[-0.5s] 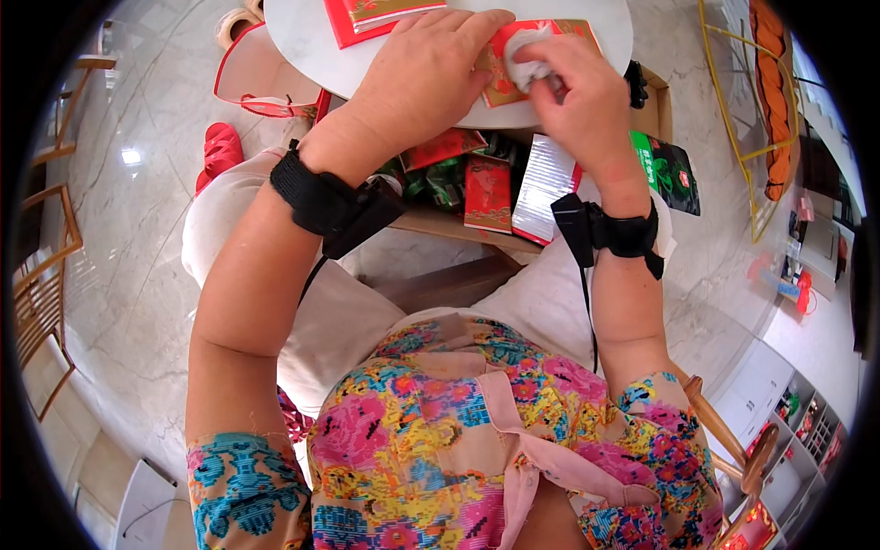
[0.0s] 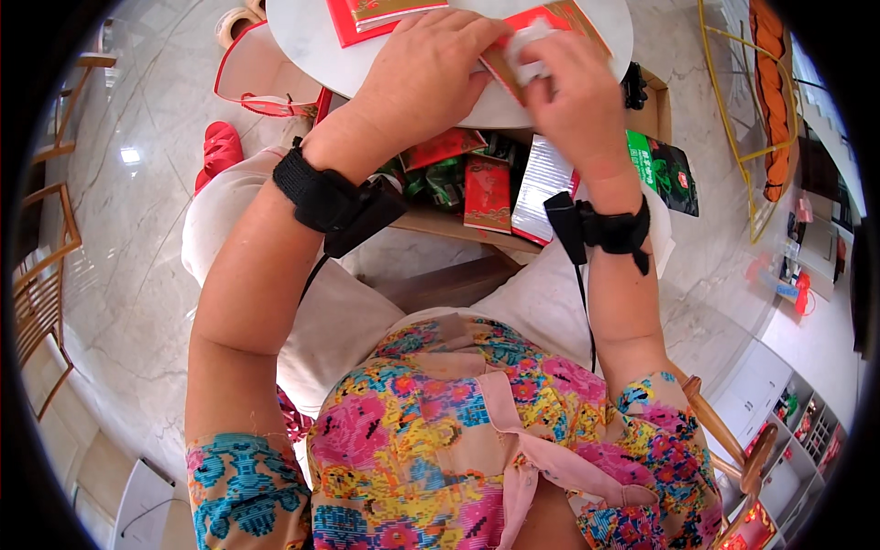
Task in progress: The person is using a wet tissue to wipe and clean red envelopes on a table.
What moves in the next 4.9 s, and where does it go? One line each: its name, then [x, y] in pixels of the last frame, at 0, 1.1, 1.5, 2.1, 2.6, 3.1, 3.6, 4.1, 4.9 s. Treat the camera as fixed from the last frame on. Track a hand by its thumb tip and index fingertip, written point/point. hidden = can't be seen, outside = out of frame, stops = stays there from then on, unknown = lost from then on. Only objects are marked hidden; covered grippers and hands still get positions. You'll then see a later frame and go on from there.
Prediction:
red envelope packet with gold trim: [546, 51] [547, 30] [549, 44] [530, 70] [547, 59] stops
crumpled white wet tissue: [529, 51] [525, 84] [680, 70] [525, 52] [540, 40] [577, 48] [594, 72] [574, 70] [543, 76]
left hand: [482, 69]/[502, 31] [490, 54]/[491, 23] [511, 86]/[528, 74] [493, 90]/[499, 26] [497, 88]/[506, 26] [512, 81]/[517, 30] [520, 69]/[532, 31] [524, 73]/[523, 37] [489, 86]/[499, 36]
right hand: [542, 70]/[525, 51] [534, 99]/[524, 83] [681, 80]/[685, 65] [545, 65]/[534, 44] [553, 51]/[544, 31] [582, 58]/[579, 47] [590, 85]/[586, 69] [570, 75]/[572, 65] [538, 86]/[545, 72]

